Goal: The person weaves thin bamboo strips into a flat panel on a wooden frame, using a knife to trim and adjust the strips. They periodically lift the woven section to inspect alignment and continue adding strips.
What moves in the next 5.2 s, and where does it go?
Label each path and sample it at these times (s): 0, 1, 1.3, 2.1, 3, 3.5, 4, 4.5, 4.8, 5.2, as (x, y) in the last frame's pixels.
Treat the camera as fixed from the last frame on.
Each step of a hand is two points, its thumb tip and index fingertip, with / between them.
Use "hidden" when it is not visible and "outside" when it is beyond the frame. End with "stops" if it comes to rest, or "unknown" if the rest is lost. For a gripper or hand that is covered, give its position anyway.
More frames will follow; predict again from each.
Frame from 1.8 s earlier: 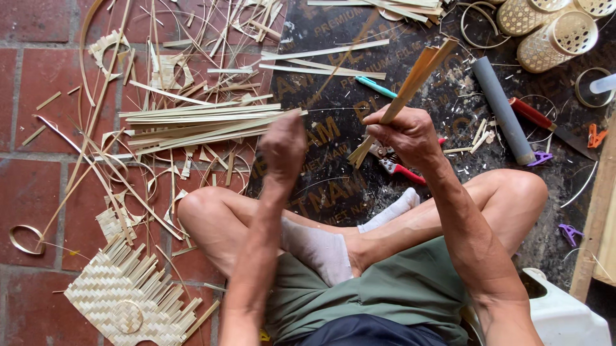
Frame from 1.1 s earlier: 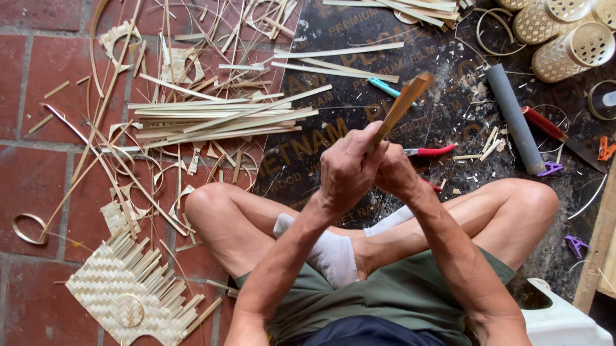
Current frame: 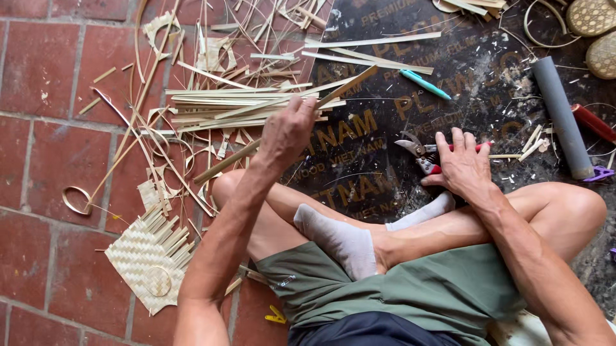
bundle of bamboo strips: (287, 124) (309, 138) (258, 130) (225, 162) (367, 54) (365, 44) stops
red-handled pruning shears: (430, 157) (371, 139) (308, 118) (261, 140) (397, 164) (395, 153) stops
single thin bamboo strip: hidden hidden hidden hidden hidden (165, 103) (104, 141) (115, 140) (130, 130) (186, 114)
few long bamboo strips: hidden hidden hidden hidden hidden (276, 121) (265, 124) (258, 120) (259, 119) (269, 92)
left hand: (315, 110)/(312, 99) (342, 129)/(340, 123) (279, 113)/(277, 110) (234, 140)/(239, 137) (398, 40)/(405, 39) (179, 111)/(174, 103) (102, 145)/(113, 140) (110, 146)/(119, 138) (127, 134)/(130, 127) (170, 105)/(170, 96)
right hand: (422, 180)/(436, 129) (366, 162)/(369, 138) (310, 142)/(314, 128) (273, 153)/(283, 150) (391, 189)/(407, 148) (331, 114)/(327, 105) (284, 142)/(289, 139) (286, 118)/(277, 109) (287, 117)/(288, 116) (306, 97)/(308, 95)

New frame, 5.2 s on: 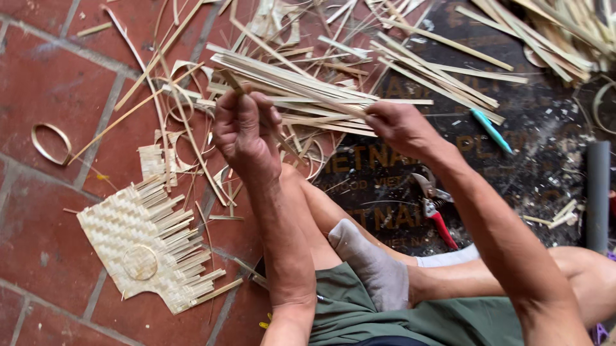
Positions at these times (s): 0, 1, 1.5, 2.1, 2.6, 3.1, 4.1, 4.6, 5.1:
single thin bamboo strip: (258, 117) (381, 191) (382, 198) (384, 201) (386, 210) (384, 209) (373, 202) (370, 203) (383, 212)
few long bamboo strips: (327, 102) (403, 167) (396, 170) (400, 196) (398, 201) (399, 200) (396, 210) (423, 195) (515, 143)
left hand: (244, 103)/(245, 91) (381, 139)/(392, 135) (379, 150)/(385, 153) (382, 160)/(382, 152) (386, 167)/(392, 156) (387, 173)/(391, 164) (387, 173)/(383, 169) (367, 175)/(371, 169) (366, 208)/(382, 182)
right hand: (368, 121)/(367, 118) (443, 217)/(436, 201) (428, 223)/(423, 215) (411, 228)/(415, 215) (411, 229)/(405, 216) (411, 234)/(411, 221) (403, 222)/(391, 211) (433, 221)/(427, 201) (451, 187)/(450, 174)

